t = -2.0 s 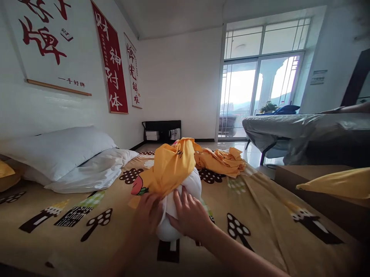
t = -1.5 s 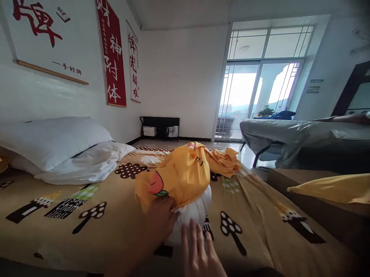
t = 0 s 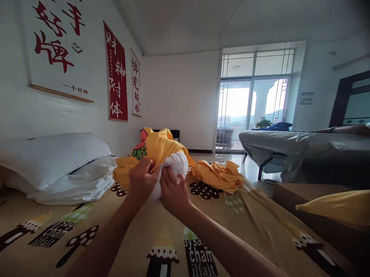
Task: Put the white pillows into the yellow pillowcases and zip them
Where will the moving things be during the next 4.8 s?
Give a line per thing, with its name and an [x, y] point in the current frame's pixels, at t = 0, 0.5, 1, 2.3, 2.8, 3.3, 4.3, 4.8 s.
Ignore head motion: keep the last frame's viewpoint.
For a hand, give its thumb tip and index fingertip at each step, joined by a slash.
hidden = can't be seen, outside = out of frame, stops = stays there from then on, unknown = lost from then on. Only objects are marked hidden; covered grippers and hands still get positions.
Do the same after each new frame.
white pillow: [171, 169] [163, 152] [169, 150] [157, 216] [156, 211] [170, 207] [186, 222] [198, 206]
yellow cartoon pillowcase: [155, 150] [134, 135] [211, 138] [200, 223] [198, 220] [213, 226] [228, 228] [226, 219]
left hand: [154, 164]/[152, 172] [144, 148]/[141, 154] [114, 146]/[111, 151] [124, 216]/[122, 223] [123, 214]/[123, 218] [134, 197]/[136, 200] [144, 205]/[138, 216] [154, 182]/[146, 192]
right hand: [161, 190]/[158, 171] [139, 161]/[140, 155] [140, 163]/[125, 142] [189, 188]/[189, 178] [187, 182]/[190, 183] [195, 188]/[195, 185] [153, 208]/[154, 207] [162, 195]/[162, 191]

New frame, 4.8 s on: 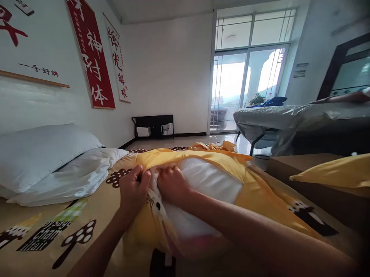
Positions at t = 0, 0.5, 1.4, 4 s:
white pillow: [199, 192] [171, 201] [174, 183] [171, 176]
yellow cartoon pillowcase: [231, 204] [216, 223] [205, 217] [193, 210]
left hand: [146, 173]/[137, 186] [133, 199]/[134, 198] [159, 208]/[144, 214] [131, 169]/[130, 170]
right hand: [158, 184]/[158, 180] [204, 193]/[204, 193] [183, 192]/[187, 199] [221, 168]/[219, 170]

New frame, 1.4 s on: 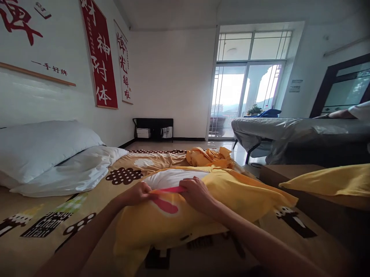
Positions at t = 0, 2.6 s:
yellow cartoon pillowcase: [199, 212] [189, 207]
left hand: [159, 202]/[145, 207] [134, 166]/[132, 167]
right hand: [181, 189]/[185, 195] [216, 170]/[214, 172]

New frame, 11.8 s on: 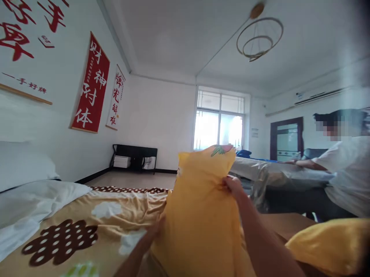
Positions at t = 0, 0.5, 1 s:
yellow cartoon pillowcase: [202, 214] [196, 218] [189, 223]

